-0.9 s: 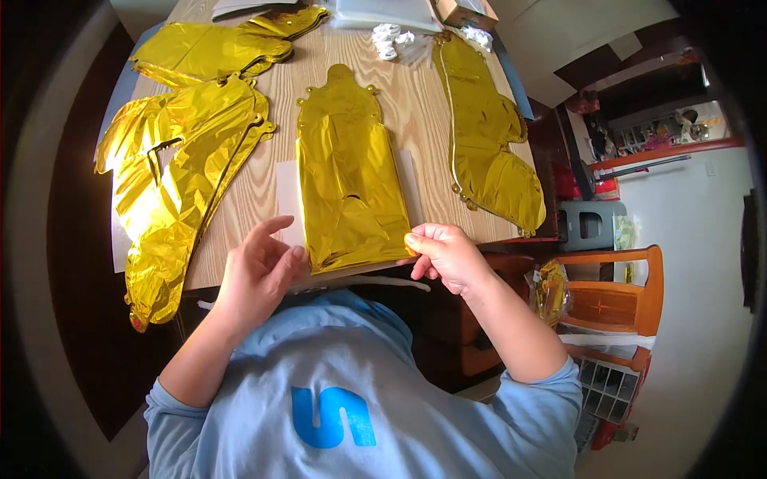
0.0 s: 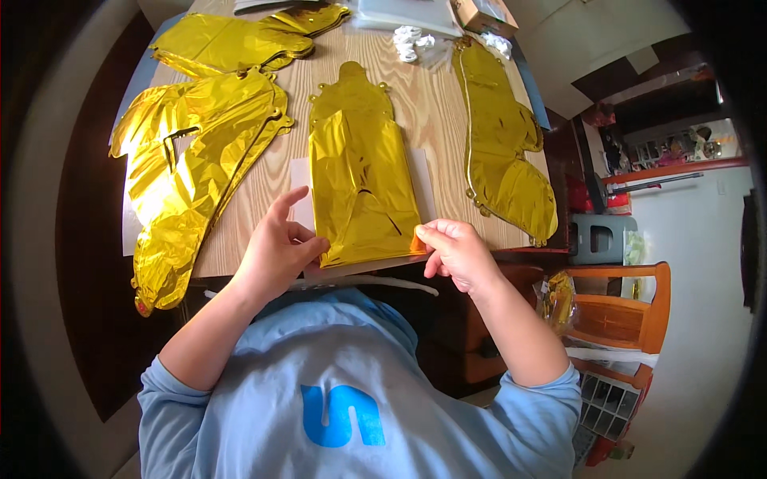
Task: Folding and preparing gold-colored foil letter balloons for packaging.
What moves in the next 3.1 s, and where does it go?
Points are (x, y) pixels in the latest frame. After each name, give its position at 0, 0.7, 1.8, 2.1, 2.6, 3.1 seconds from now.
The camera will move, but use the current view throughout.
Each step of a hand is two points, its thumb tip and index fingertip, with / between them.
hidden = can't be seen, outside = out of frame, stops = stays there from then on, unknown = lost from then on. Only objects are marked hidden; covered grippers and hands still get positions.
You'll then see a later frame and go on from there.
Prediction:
left hand: (324, 242)/(305, 194) (324, 240)/(307, 178) stops
right hand: (420, 226)/(415, 239) (421, 220)/(429, 223) (412, 222)/(425, 224) (416, 219)/(424, 222) (414, 218)/(424, 219) (417, 220)/(418, 218)

